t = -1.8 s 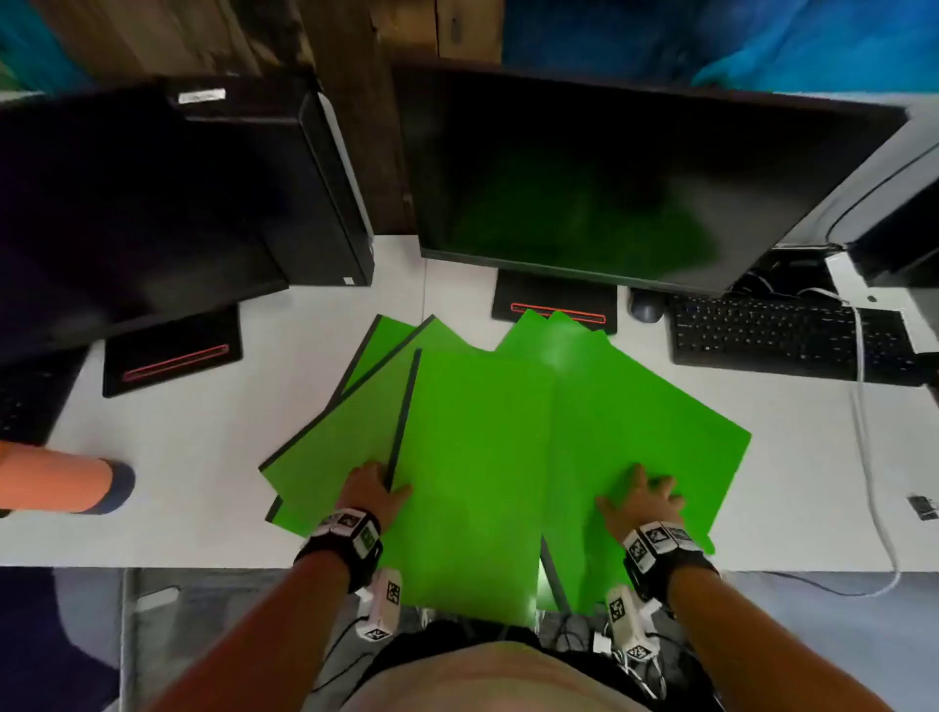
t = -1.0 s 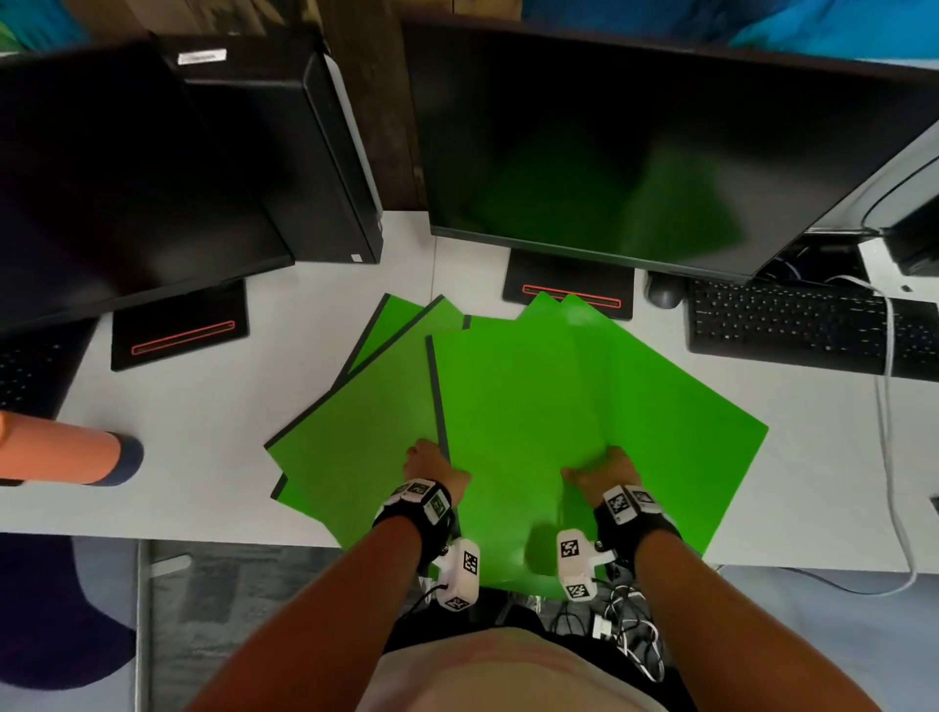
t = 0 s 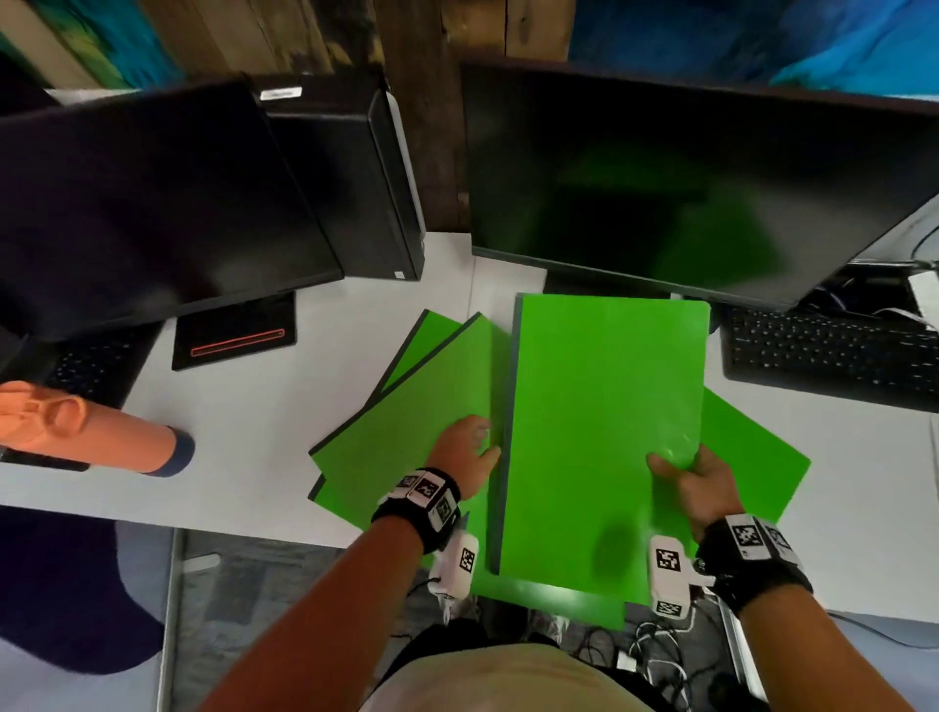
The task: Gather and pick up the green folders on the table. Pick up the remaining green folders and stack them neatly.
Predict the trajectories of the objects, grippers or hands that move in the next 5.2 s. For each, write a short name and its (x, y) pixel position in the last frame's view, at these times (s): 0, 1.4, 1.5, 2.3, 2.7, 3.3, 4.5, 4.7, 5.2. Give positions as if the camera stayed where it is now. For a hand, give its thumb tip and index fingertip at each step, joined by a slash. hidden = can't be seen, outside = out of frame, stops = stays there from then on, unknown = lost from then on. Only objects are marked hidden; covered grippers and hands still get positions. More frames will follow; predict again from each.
green folders with dark spines: (602, 440) (557, 487) (557, 475) hidden hidden hidden hidden hidden hidden
green folders with dark spines: (411, 423) (357, 388) (397, 387) (522, 402) (413, 343) (429, 355) (419, 347) (411, 347) (427, 357)
green folders with dark spines: (748, 455) (748, 455) (748, 455) (748, 455) (748, 455) (676, 406) (711, 398) (735, 418) (798, 323)
left hand: (496, 448)/(486, 427) (315, 397)/(294, 399) (351, 404)/(334, 402) (466, 433)/(446, 400) (385, 406)/(369, 387) (390, 417)/(380, 405) (384, 408)/(372, 401) (378, 406)/(365, 401) (397, 405)/(382, 394)
right hand: (641, 455)/(652, 453) (607, 489)/(631, 491) (583, 469)/(616, 470) (573, 439)/(585, 412) (647, 427)/(690, 396) (639, 447)/(697, 398) (723, 417)/(743, 413) (758, 438)/(770, 434) (847, 407)/(858, 382)

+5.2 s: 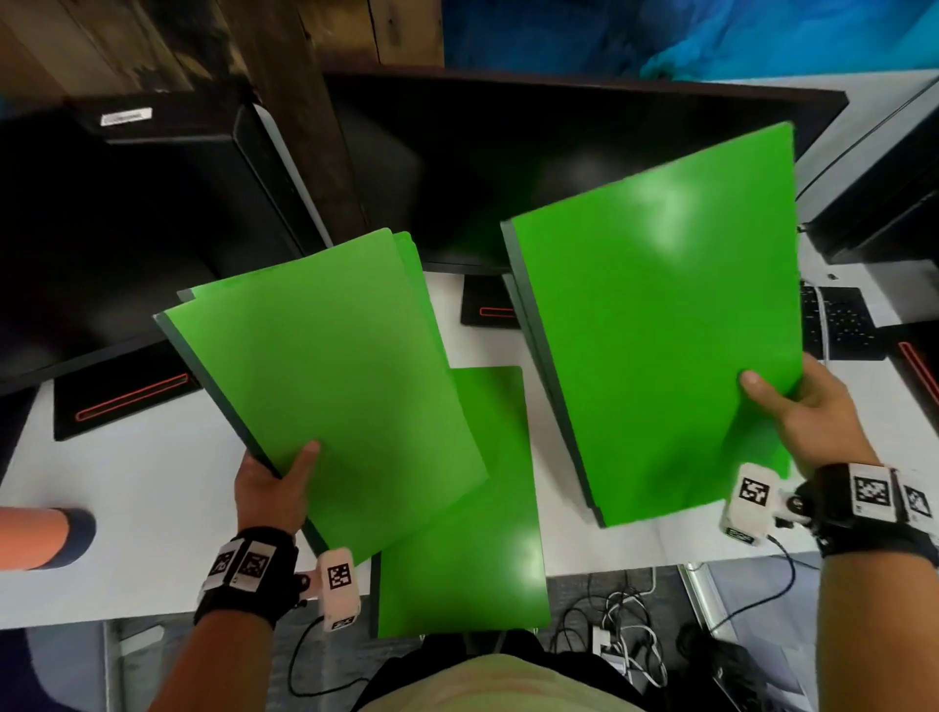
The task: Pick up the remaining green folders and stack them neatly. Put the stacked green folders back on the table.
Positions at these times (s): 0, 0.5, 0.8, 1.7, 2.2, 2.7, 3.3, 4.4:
green folders with dark spines: (332, 393) (317, 297) hidden hidden hidden hidden hidden hidden
green folders with dark spines: (660, 330) (417, 339) (383, 316) (366, 438) (478, 396) (573, 353) (518, 267) hidden
green folder with dark spine: (469, 536) (469, 536) (469, 536) (469, 536) (461, 528) (324, 434) (466, 393) (477, 386)
left hand: (316, 443)/(300, 432) (356, 392)/(361, 368) (361, 374)/(355, 339) (426, 444)/(366, 418) (422, 494)/(374, 480) (255, 466)/(264, 451) (377, 416)/(369, 391) (402, 421)/(389, 380)
right hand: (742, 375)/(749, 350) (541, 390)/(553, 375) (536, 381)/(540, 357) (589, 383)/(595, 359) (615, 386)/(623, 368) (651, 364)/(663, 351) (594, 371)/(579, 363) (533, 399)/(544, 372)

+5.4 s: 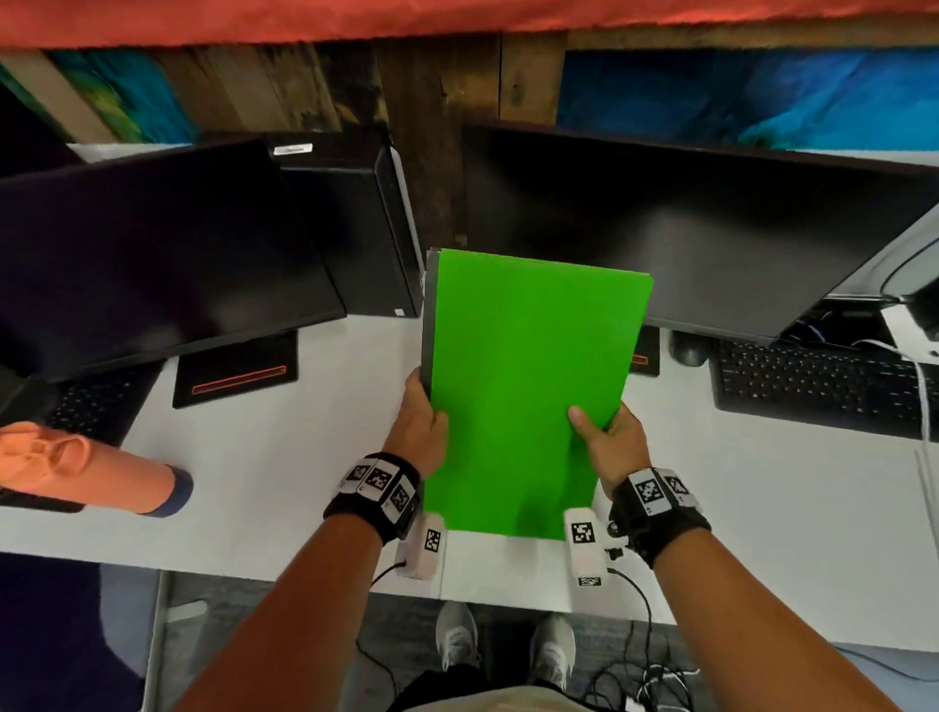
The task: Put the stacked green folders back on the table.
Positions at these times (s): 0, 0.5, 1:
green folder with dark spine: (528, 393) (374, 457) (365, 453)
left hand: (434, 415)/(433, 372) (318, 443)/(326, 437) (303, 444)/(306, 440)

